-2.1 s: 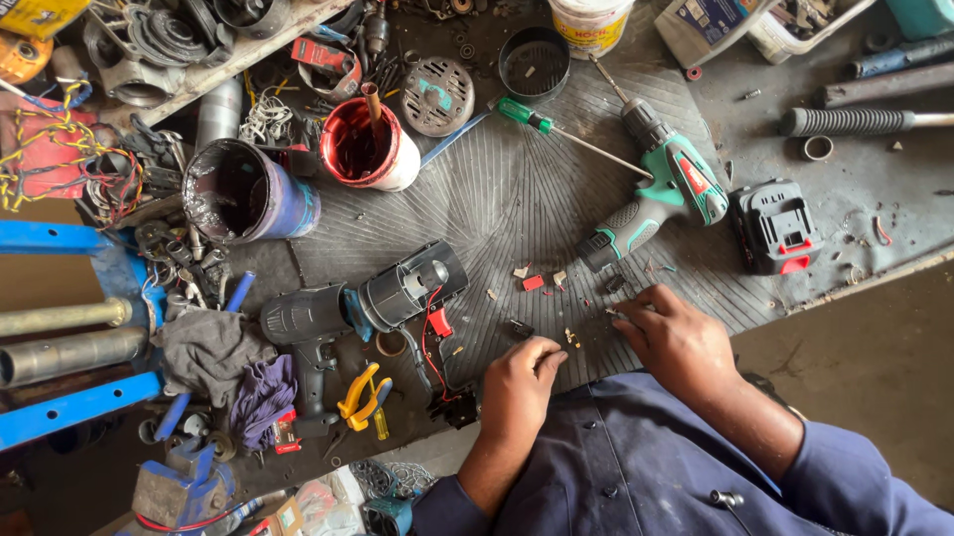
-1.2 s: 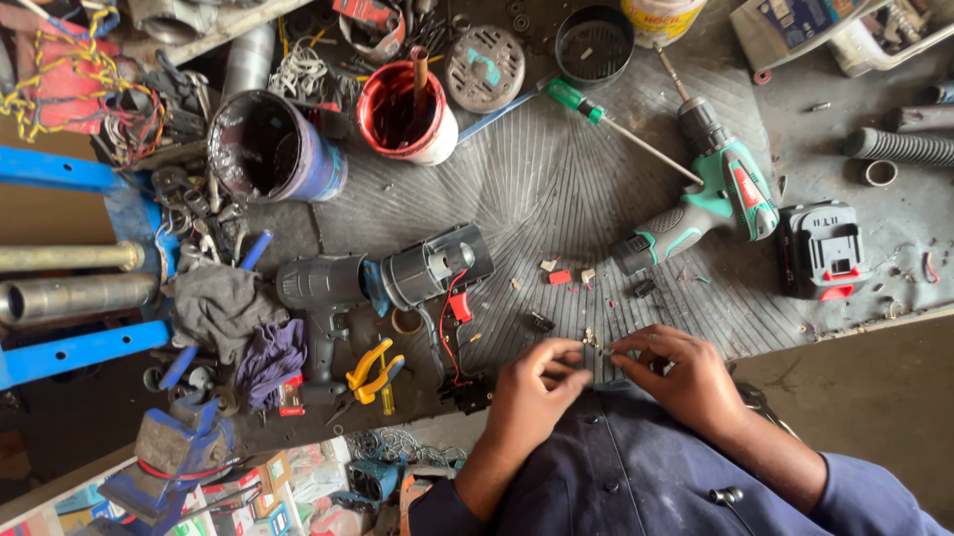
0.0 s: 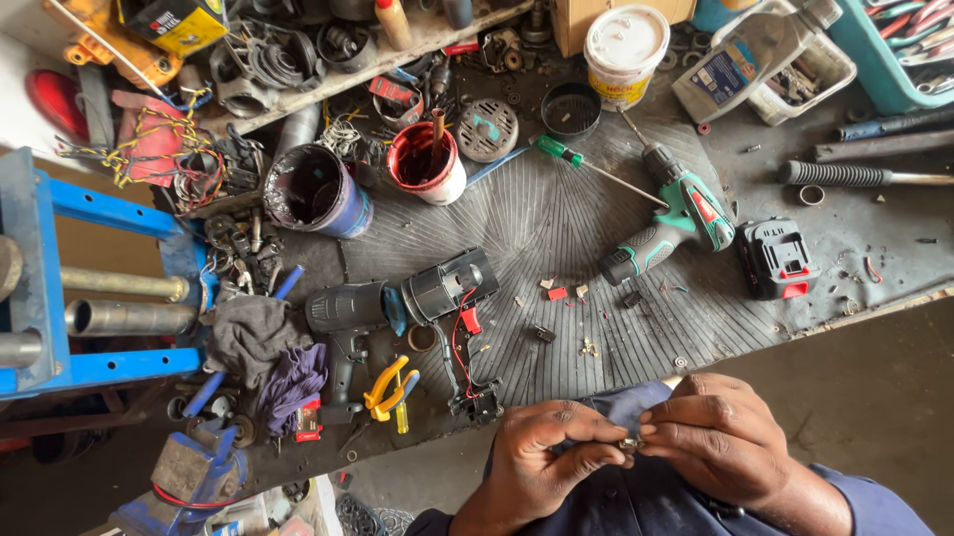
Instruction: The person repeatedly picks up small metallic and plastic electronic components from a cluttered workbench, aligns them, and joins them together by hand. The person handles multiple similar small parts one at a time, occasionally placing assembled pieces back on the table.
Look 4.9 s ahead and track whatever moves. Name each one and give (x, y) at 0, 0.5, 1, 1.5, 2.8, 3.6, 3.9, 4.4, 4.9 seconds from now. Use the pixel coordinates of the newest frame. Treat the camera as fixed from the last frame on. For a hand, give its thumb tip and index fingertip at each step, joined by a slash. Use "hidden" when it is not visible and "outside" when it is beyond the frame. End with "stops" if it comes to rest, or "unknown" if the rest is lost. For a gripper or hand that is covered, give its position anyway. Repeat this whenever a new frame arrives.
small metal contact piece: (629, 444) (615, 427) (608, 421) (613, 437) (663, 420) (696, 394) (700, 397) (684, 401) (699, 400)
left hand: (618, 452)/(619, 432) (602, 435)/(598, 412) (595, 427)/(587, 410) (602, 438)/(593, 423) (649, 441)/(648, 423) (692, 403)/(678, 378) (695, 402)/(691, 389) (686, 400)/(681, 392) (681, 409)/(671, 403)
right hand: (637, 448)/(652, 423) (621, 431)/(637, 406) (614, 430)/(625, 401) (623, 443)/(630, 419) (666, 431)/(647, 430) (696, 406)/(685, 406) (699, 410)/(685, 408) (690, 418)/(674, 411) (704, 410)/(694, 402)

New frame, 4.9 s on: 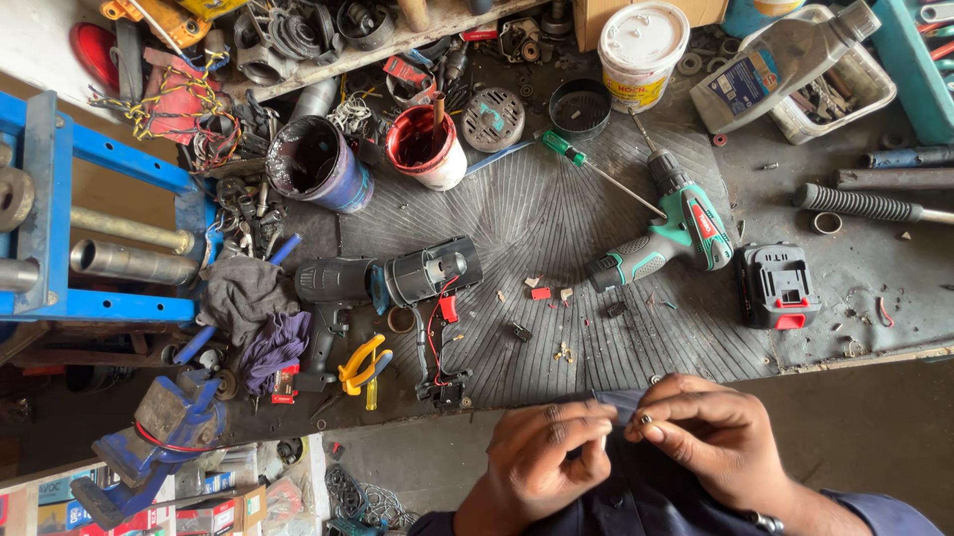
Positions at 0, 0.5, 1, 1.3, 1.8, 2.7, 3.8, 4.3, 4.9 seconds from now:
small metal contact piece: (644, 421) (641, 432) (634, 422) (633, 415) (638, 368) (629, 378) (613, 404) stops
left hand: (606, 426)/(596, 417) (607, 417)/(601, 406) (588, 401)/(582, 392) (594, 399)/(592, 392) (576, 360)/(577, 348) (563, 367)/(568, 362) (602, 404)/(599, 392) (601, 404)/(597, 395) (599, 406)/(588, 395)
right hand: (647, 433)/(638, 422) (650, 444)/(631, 431) (644, 433)/(628, 421) (641, 427)/(629, 413) (648, 379)/(632, 365) (643, 389)/(619, 373) (632, 422)/(619, 363) (634, 421)/(619, 371) (630, 420)/(623, 396)

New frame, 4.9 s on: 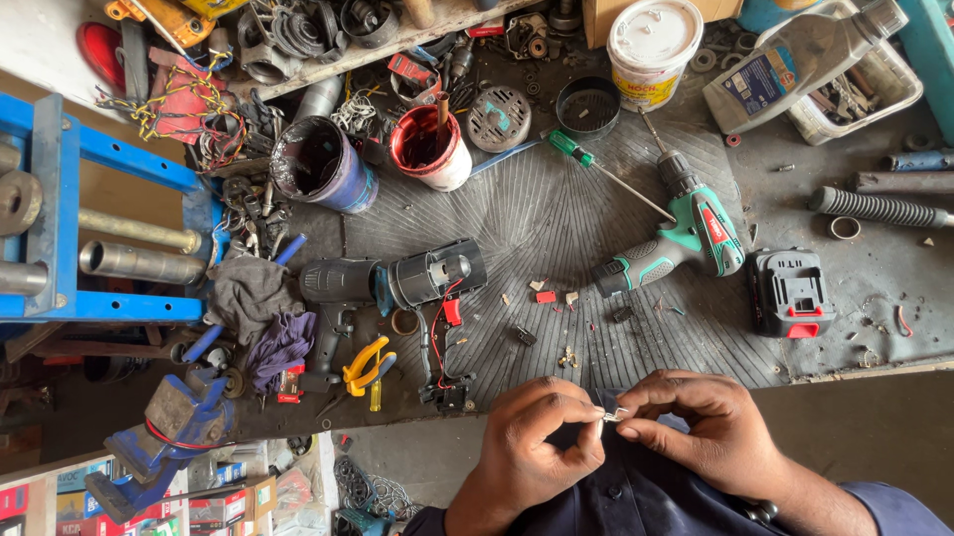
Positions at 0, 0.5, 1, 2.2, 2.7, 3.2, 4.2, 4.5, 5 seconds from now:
small metal contact piece: (614, 415) (611, 412) (611, 407) (610, 411) (609, 412) (572, 432) (467, 483) (470, 483) (479, 457)
left hand: (601, 422)/(589, 411) (600, 415)/(590, 405) (598, 412)/(591, 401) (606, 419)/(594, 402) (601, 423)/(594, 412) (559, 439)/(548, 423) (433, 502)/(433, 477) (436, 504)/(439, 479) (454, 471)/(458, 452)
right hand: (633, 433)/(627, 409) (632, 428)/(625, 406) (631, 422)/(625, 404) (631, 426)/(622, 401) (622, 431)/(611, 412) (587, 434)/(574, 426) (487, 483)/(476, 478) (492, 480)/(478, 477) (501, 473)/(501, 451)

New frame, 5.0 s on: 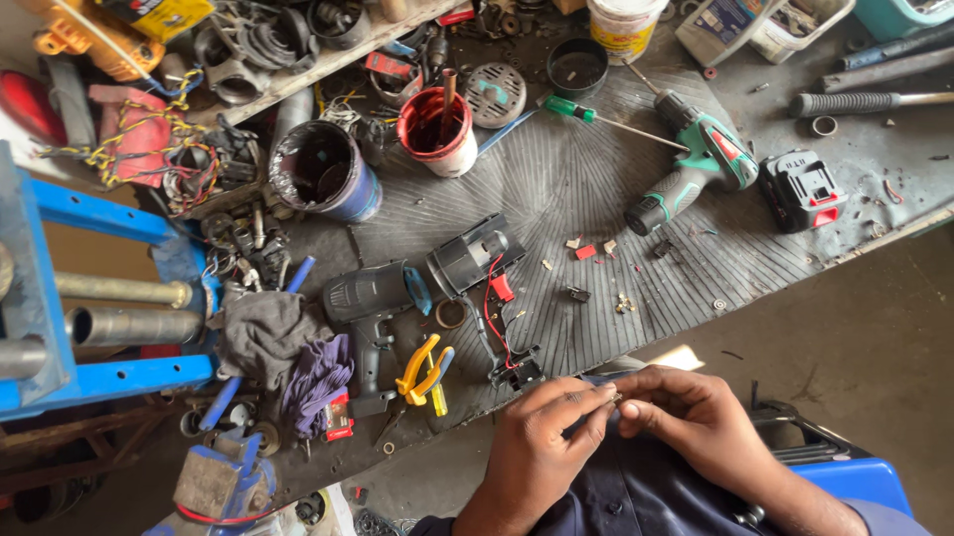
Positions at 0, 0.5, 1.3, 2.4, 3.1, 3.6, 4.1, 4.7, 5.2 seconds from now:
small metal contact piece: (614, 396) (636, 393) (644, 402) (610, 306) (710, 303) (704, 291) (690, 282) stops
small black plastic switch housing: (577, 295) (577, 295) (577, 295) (594, 290) (682, 319) (680, 307) (670, 302) stops
left hand: (608, 409)/(607, 388) (629, 398)/(628, 383) (636, 406)/(640, 394) (610, 317)/(600, 301) (715, 306)/(705, 284) (713, 294)/(699, 272) (692, 288)/(681, 269) stops
right hand: (633, 410)/(619, 392) (655, 398)/(644, 401) (660, 409)/(657, 390) (606, 291)/(600, 271) (727, 316)/(700, 285) (719, 312)/(691, 283) (708, 303)/(682, 274) stops

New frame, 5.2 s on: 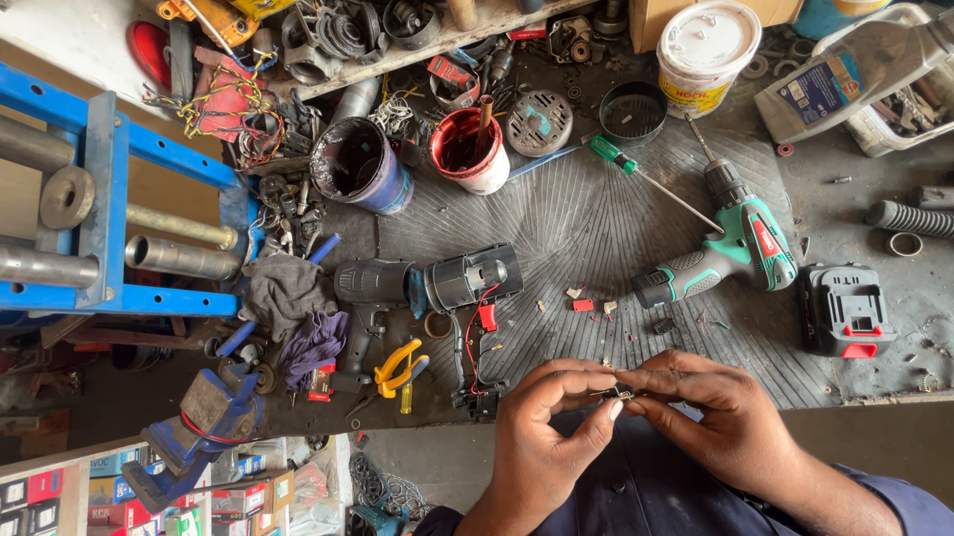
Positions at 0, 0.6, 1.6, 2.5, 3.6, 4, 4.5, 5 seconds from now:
small black plastic switch housing: (622, 392) (621, 391) (619, 395) (621, 394) (626, 406) (624, 406) (623, 410) (630, 426)
left hand: (618, 406)/(611, 380) (614, 408)/(605, 381) (616, 411)/(612, 383) (623, 417)/(612, 396) (628, 430)/(613, 409) (622, 428)/(609, 395) (616, 418)/(603, 395) (628, 444)/(615, 399)
right hand: (637, 412)/(619, 377) (637, 410)/(621, 378) (645, 404)/(627, 389) (653, 392)/(631, 389) (660, 410)/(632, 395) (651, 422)/(641, 395) (640, 431)/(641, 407) (665, 431)/(641, 416)

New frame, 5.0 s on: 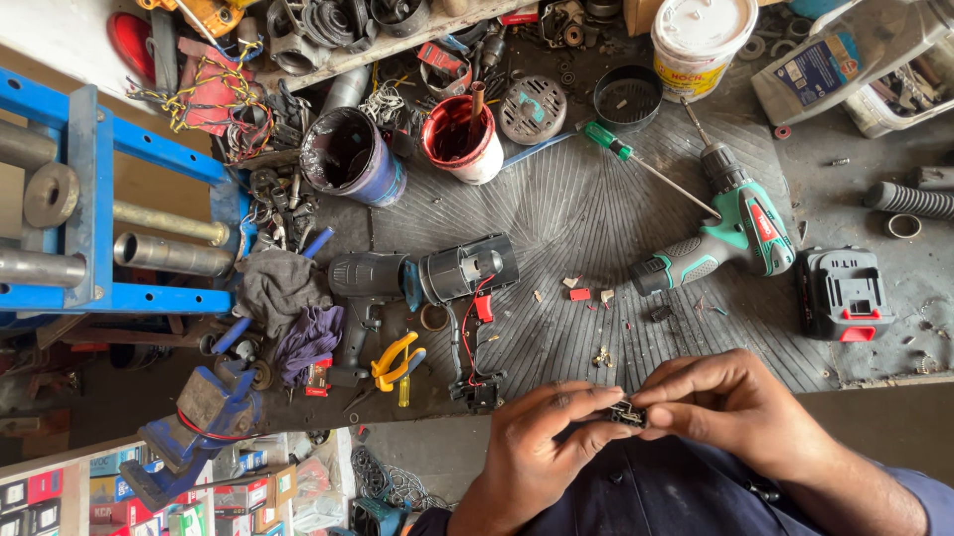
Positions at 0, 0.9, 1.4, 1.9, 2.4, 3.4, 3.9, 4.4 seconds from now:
small black plastic switch housing: (628, 414) (682, 362) (803, 344) (804, 352) (664, 445) (569, 465) (633, 425) (651, 404)
left hand: (626, 432)/(612, 388) (564, 374)/(562, 347) (595, 368)/(592, 359) (662, 351)/(662, 338) (657, 351)/(650, 347) (551, 485)/(544, 465) (624, 453)/(609, 430) (649, 425)/(632, 415)
right hand: (663, 418)/(639, 404) (702, 388)/(693, 358) (822, 369)/(821, 345) (816, 380)/(826, 363) (671, 481)/(685, 450) (565, 486)/(593, 470) (633, 452)/(661, 430) (667, 443)/(666, 419)

